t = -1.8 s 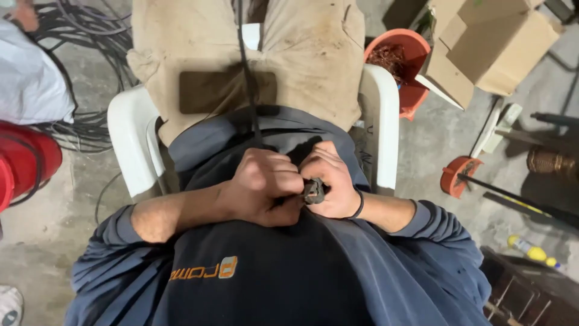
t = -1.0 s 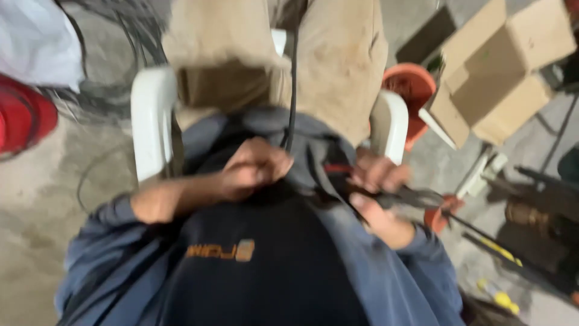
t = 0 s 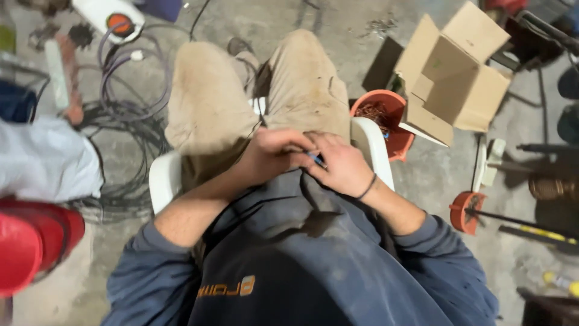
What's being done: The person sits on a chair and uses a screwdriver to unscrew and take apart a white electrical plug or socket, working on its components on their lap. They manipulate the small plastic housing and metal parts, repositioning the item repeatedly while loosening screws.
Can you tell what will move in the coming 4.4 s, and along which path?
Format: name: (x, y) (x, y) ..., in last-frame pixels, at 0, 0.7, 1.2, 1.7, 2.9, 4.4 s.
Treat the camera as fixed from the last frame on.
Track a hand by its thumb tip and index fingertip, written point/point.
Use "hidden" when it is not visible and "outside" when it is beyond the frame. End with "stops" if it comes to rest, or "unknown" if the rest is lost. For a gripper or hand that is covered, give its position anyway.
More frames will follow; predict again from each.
black electrical cable: (261, 113) (268, 126) (263, 131) (265, 125) (258, 113) (263, 113)
red and black cutting pliers: (330, 139) (318, 140) stops
left hand: (310, 161)/(313, 145) (324, 203)/(329, 188) (326, 193)/(329, 188) (320, 183)/(324, 176) (320, 172)/(321, 169) (312, 163)/(312, 156)
right hand: (308, 163)/(310, 136) (352, 183)/(344, 178) (344, 192)/(338, 203) (339, 185)/(342, 180) (337, 180)/(343, 170) (339, 170)/(341, 158)

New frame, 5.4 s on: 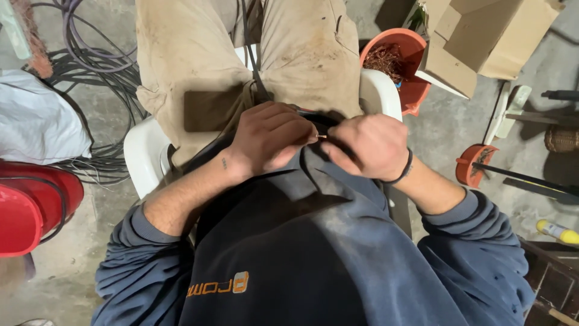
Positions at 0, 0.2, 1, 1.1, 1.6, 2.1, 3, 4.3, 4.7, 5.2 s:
black electrical cable: (255, 72) (256, 72) (245, 72) (238, 71) (251, 70) (253, 70) (254, 74) (215, 12) (223, 2) outside
left hand: (310, 143)/(307, 133) (312, 140)/(308, 131) (298, 133)/(295, 127) (297, 132)/(298, 127) (298, 134)/(296, 126) (300, 131)/(298, 124) (311, 135)/(306, 130) (205, 55)/(217, 55) (178, 28)/(177, 20) (228, 20)/(222, 10)
right hand: (327, 144)/(336, 133) (330, 134)/(335, 131) (307, 136)/(311, 128) (302, 142)/(303, 137) (317, 125)/(324, 128) (318, 137)/(324, 123) (330, 128)/(324, 122) (259, 66)/(254, 65) (257, 63)/(250, 48) (309, 102)/(306, 74)

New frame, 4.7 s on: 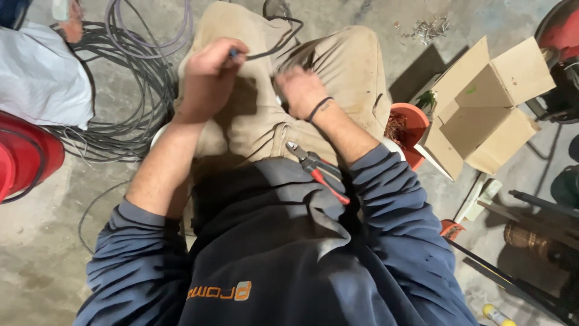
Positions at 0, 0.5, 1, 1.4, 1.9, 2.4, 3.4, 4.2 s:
black electrical cable: (282, 43) (307, 55) (279, 61) (262, 65) hidden hidden (253, 7) (253, 7)
white electrical socket: hidden (331, 142) (328, 136) (338, 134) (364, 133) (353, 154) (357, 178) (343, 129)
left hand: (242, 56)/(244, 50) (279, 57)/(277, 47) unknown
right hand: (290, 98)/(287, 84) (331, 151)/(334, 125) (331, 147)/(338, 123) (337, 139)/(343, 122) (359, 142)/(371, 126) (350, 156)/(359, 143) (353, 177)/(362, 168) (339, 136)/(348, 117)

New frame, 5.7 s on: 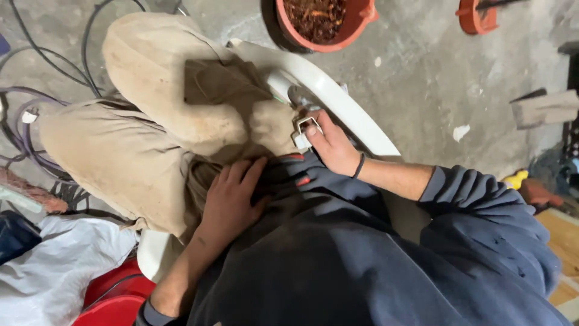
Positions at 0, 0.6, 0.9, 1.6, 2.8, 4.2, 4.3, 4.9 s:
red and black cutting pliers: (289, 168) (289, 168) (289, 168) (289, 168) (249, 72) outside hidden hidden
white electrical socket: (307, 132) (314, 111) (315, 102) (311, 92) hidden hidden hidden hidden
left hand: (267, 197)/(262, 156) (204, 214)/(171, 216) (202, 200)/(158, 218) (194, 196)/(147, 204) (230, 107)/(215, 62) unknown
right hand: (309, 128)/(304, 119) (328, 102)/(315, 95) (313, 98)/(305, 85) (303, 91)/(299, 77) (216, 27)/(227, 22) unknown

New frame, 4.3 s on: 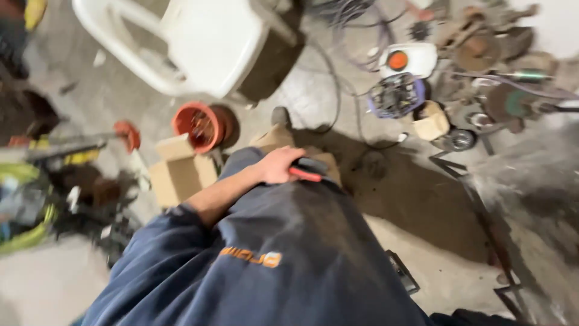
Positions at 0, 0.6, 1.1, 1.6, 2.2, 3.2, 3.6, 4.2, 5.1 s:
red and black cutting pliers: (305, 169) (316, 131) (316, 80) (262, 73) (216, 48) (212, 31) stops
white electrical socket: hidden (342, 179) (298, 121) (316, 117) (251, 106) (211, 63) (242, 70) (303, 115) (235, 83)
screwdriver with black and orange handle: hidden hidden hidden (281, 80) hidden hidden hidden hidden (253, 88)
left hand: (297, 178)/(304, 161) (313, 142)/(328, 131) (317, 78)/(327, 81) (267, 76)/(265, 80) (207, 38)/(221, 46) (205, 42)/(221, 58) (236, 68)/(249, 74) (298, 119)/(305, 113) (229, 79)/(235, 89)
right hand: (556, 140)/(576, 146) (353, 162)/(360, 157) (320, 126)/(316, 119) (322, 125)/(324, 116) (252, 104)/(260, 107) (204, 73)/(228, 70) (223, 65)/(240, 81) (265, 46)/(268, 46) (296, 90)/(298, 92)

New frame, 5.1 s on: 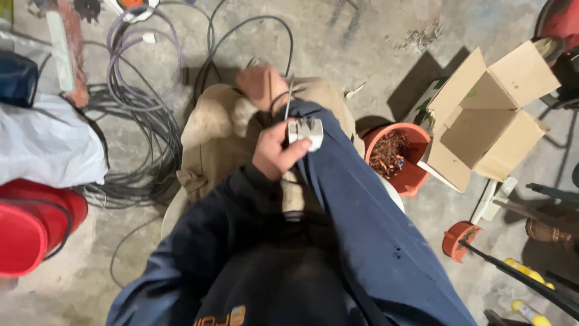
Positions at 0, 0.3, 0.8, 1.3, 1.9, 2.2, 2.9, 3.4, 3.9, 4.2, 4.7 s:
white electrical socket: (306, 133) (265, 127) (280, 125) (246, 122) (244, 124) (245, 124) (251, 108) (256, 116) (257, 123) stops
screwdriver with black and orange handle: (288, 110) (232, 109) (288, 152) (312, 141) (308, 146) (310, 145) (318, 138) (316, 139) (308, 160) (309, 159) (303, 149)
left hand: (308, 144)/(313, 127) (276, 144)/(267, 109) (290, 138)/(267, 106) (242, 123)/(242, 105) (237, 105)/(249, 111) (239, 103)/(251, 111) (260, 109)/(263, 95) (260, 108)/(266, 107) (256, 99)/(265, 107) (256, 98)/(262, 107) (255, 101)/(261, 110)
right hand: (245, 77)/(244, 73) (292, 124)/(290, 115) (299, 176)/(291, 163) (325, 153)/(322, 139) (317, 155)/(317, 142) (319, 154)/(319, 141) (329, 144)/(321, 139) (321, 145)/(320, 134) (322, 157)/(306, 157) (321, 157)/(305, 154) (317, 164)/(301, 147)

